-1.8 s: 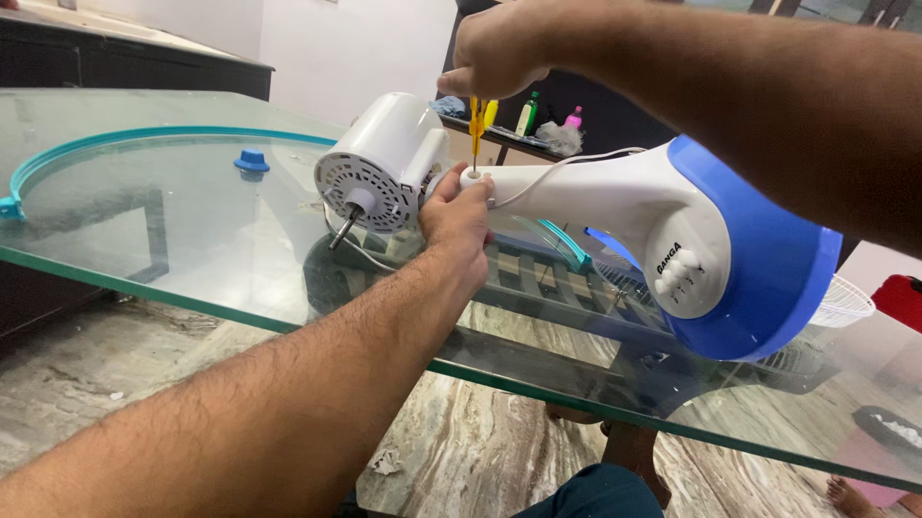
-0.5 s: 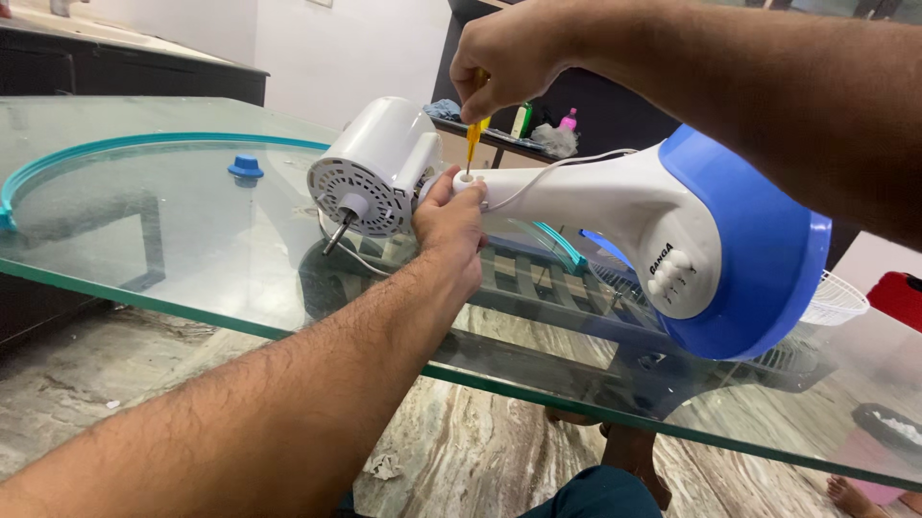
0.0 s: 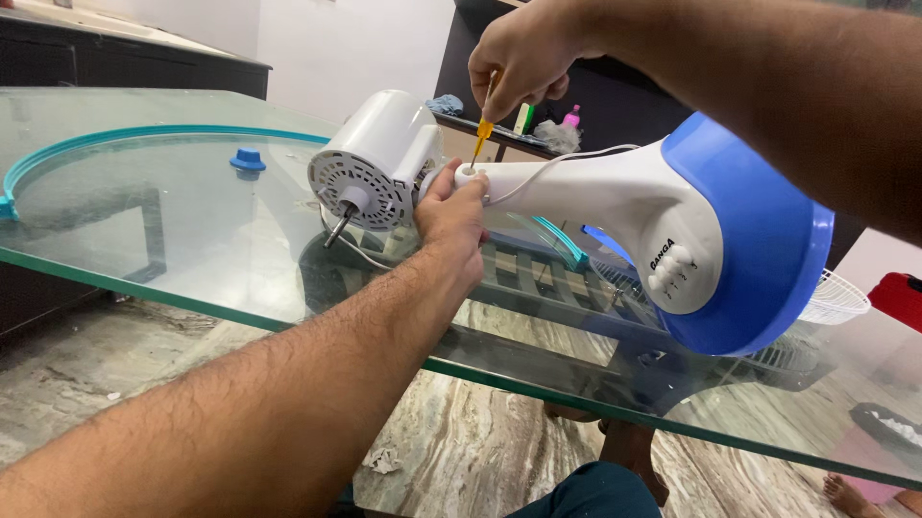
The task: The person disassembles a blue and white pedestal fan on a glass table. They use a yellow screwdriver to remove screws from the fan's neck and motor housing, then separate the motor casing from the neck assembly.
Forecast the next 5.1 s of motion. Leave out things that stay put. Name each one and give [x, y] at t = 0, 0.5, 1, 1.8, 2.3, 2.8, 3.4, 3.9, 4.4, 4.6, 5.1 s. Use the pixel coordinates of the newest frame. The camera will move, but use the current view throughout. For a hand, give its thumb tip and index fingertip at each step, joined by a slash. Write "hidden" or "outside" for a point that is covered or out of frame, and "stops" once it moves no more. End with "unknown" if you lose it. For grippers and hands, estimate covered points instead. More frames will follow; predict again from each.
right hand: [484, 117]/[503, 110] [483, 125]/[498, 114] [473, 112]/[498, 99] [468, 95]/[516, 99] [456, 89]/[514, 104] [474, 97]/[517, 100] [463, 111]/[496, 101] [479, 113]/[499, 117] [484, 119]/[494, 119] [472, 100]/[508, 108] [466, 107]/[497, 106]

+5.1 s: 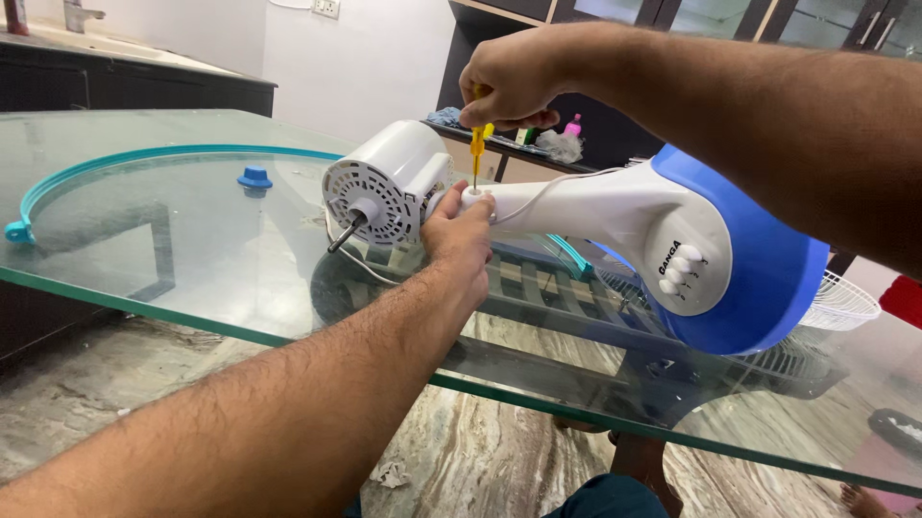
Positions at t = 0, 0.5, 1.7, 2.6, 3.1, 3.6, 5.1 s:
yellow screwdriver: [478, 140] [473, 137] [483, 146] [476, 143] [477, 145] [486, 143] [514, 101]
left hand: [488, 200]/[465, 183] [488, 199]/[465, 182] [487, 200]/[466, 182] [486, 200]/[465, 182] [490, 203]/[467, 185] [492, 215]/[460, 184] [440, 227]/[446, 172]
right hand: [465, 121]/[496, 120] [456, 114]/[475, 113] [481, 130]/[503, 117] [478, 136]/[489, 124] [466, 133]/[507, 129] [487, 132]/[495, 132] [529, 76]/[518, 87]

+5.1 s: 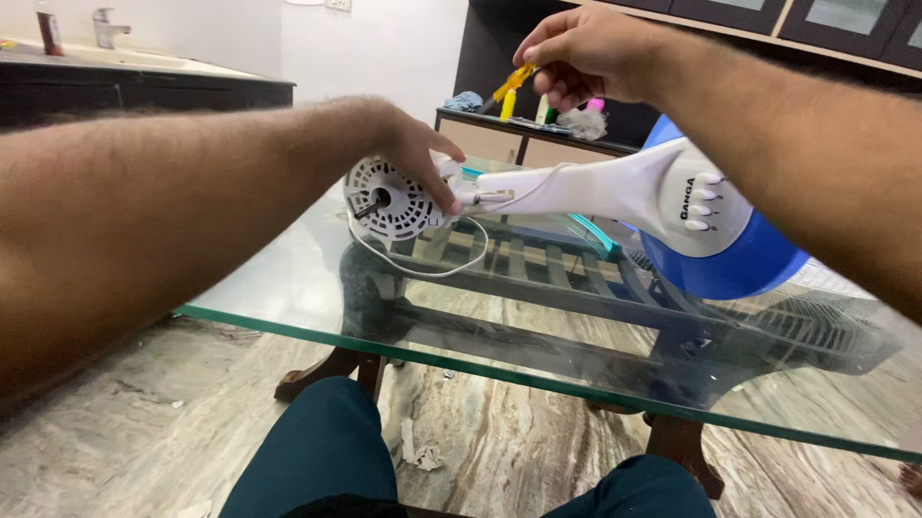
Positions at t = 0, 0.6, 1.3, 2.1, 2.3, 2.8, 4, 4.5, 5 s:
blue and white fan body: [605, 189] [608, 195] [628, 178] [583, 173] stops
yellow screwdriver: [516, 79] [535, 159] [538, 132] [537, 100] [534, 92] [504, 105] [475, 103] [472, 111] [466, 123]
left hand: [450, 212]/[453, 158] [472, 219]/[451, 168] [514, 205]/[493, 213] [460, 155]/[478, 161] [461, 149]/[479, 153] [456, 152]/[471, 157] [457, 153]/[472, 157] [455, 156]/[471, 159] [456, 161]/[469, 167]
right hand: [529, 51]/[519, 64] [517, 198]/[522, 168] [527, 141]/[522, 126] [550, 91]/[548, 86] [552, 72]/[550, 76] [504, 87]/[512, 83] [466, 74]/[482, 74] [474, 114]/[482, 96] [462, 108]/[477, 99]

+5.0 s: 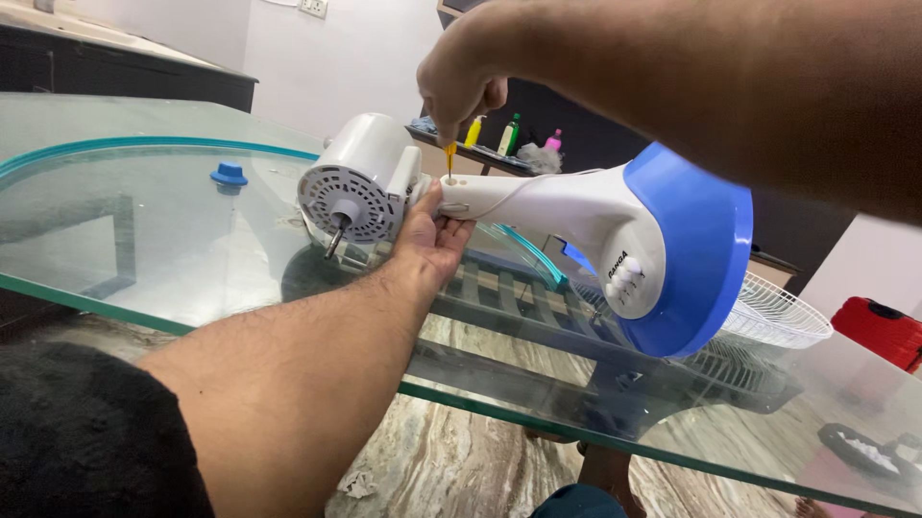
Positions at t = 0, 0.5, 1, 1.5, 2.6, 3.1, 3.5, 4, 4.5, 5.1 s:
yellow screwdriver: [449, 148] [457, 141] [460, 146] [457, 140] [456, 147] [456, 162] [452, 164] [453, 165] [499, 100] [530, 199]
white power cord: [507, 196] [507, 196] [507, 196] [507, 196] [507, 196] [507, 196] [507, 196] [507, 196] [507, 196] [500, 240]
left hand: [435, 182]/[447, 189] [432, 179]/[444, 192] [434, 184]/[446, 193] [434, 185]/[446, 193] [435, 185]/[445, 193] [436, 186]/[446, 197] [435, 189]/[444, 199] [430, 185]/[445, 193] [433, 186]/[447, 198] [483, 243]/[477, 245]
right hand: [447, 133]/[462, 126] [465, 151]/[456, 142] [454, 137]/[476, 148] [468, 152]/[453, 140] [458, 154]/[475, 147] [455, 162]/[461, 146] [456, 158]/[474, 152] [455, 154]/[475, 151] [506, 109]/[508, 112] [525, 216]/[527, 211]

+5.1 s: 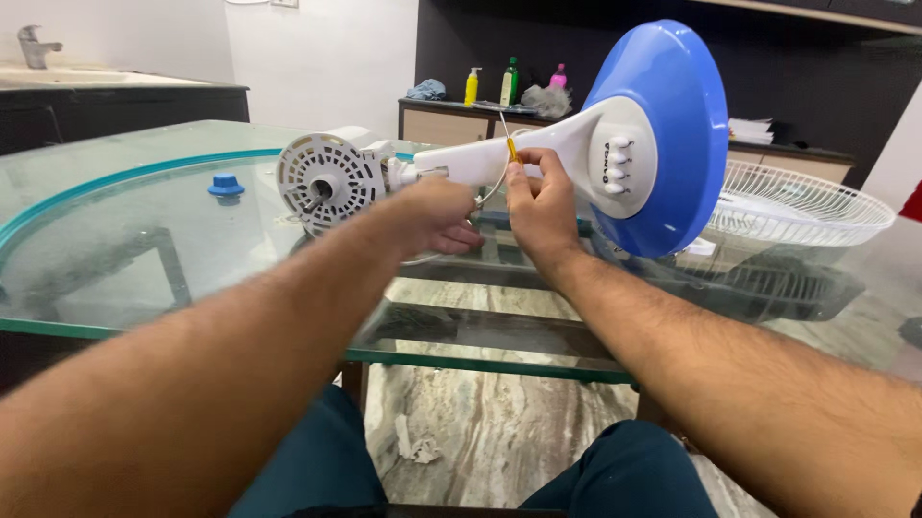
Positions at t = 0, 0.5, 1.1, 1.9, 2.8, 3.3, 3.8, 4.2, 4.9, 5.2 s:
yellow screwdriver: [511, 148] [488, 167] [477, 180] [469, 183] [466, 180] [466, 178] [468, 170] [474, 174] [492, 160] [501, 150]
white power cord: [487, 196] [427, 247] stops
left hand: [475, 204]/[472, 208] [433, 174]/[406, 172] [417, 209]/[399, 183] [416, 208]/[398, 184] [421, 208]/[407, 168] [422, 208]/[416, 173] [434, 208]/[413, 176] [427, 203]/[420, 175] [428, 197]/[422, 163] [400, 145]/[378, 101]
right hand: [509, 167]/[511, 161] [492, 181]/[493, 178] [483, 190]/[481, 187] [478, 189]/[475, 198] [475, 188]/[473, 192] [478, 190]/[475, 196] [477, 185]/[473, 192] [481, 183]/[479, 202] [495, 172]/[503, 187] [508, 168]/[508, 185]

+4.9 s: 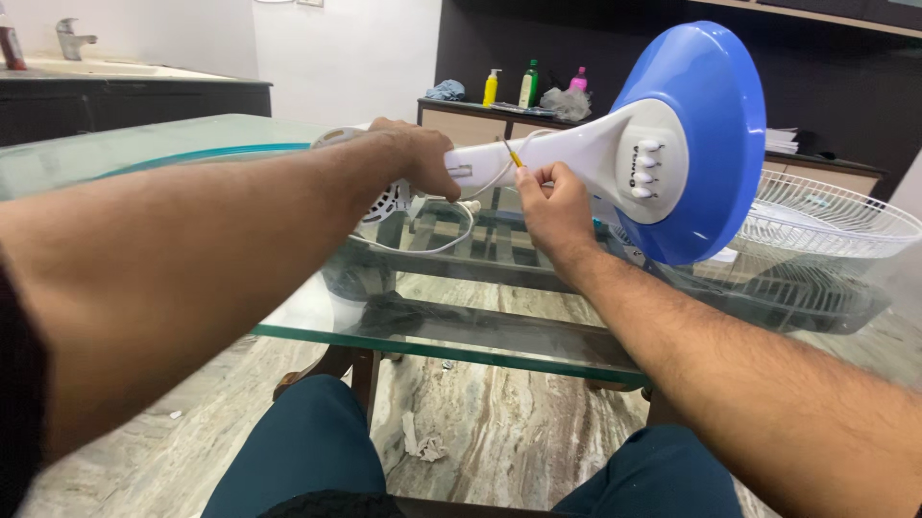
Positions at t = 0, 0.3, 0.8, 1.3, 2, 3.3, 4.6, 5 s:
yellow screwdriver: [516, 160] [525, 150] [529, 169] [550, 160] [551, 180] [561, 171] [545, 204] [538, 223]
white power cord: [448, 245] [448, 245] [456, 245] [475, 293] [414, 290] [456, 207] hidden hidden
left hand: [450, 195]/[445, 162] [425, 143]/[404, 99] [389, 169]/[339, 137] [366, 172]/[340, 189] [190, 215]/[176, 221] [463, 106]/[419, 100] [363, 119]/[352, 108] [354, 174]/[330, 142]
right hand: [519, 172]/[526, 187] [532, 168]/[531, 185] [533, 161]/[515, 171] [554, 152]/[541, 168] [556, 163]/[538, 179] [567, 153]/[552, 166] [556, 218]/[564, 229] [546, 217]/[566, 217]

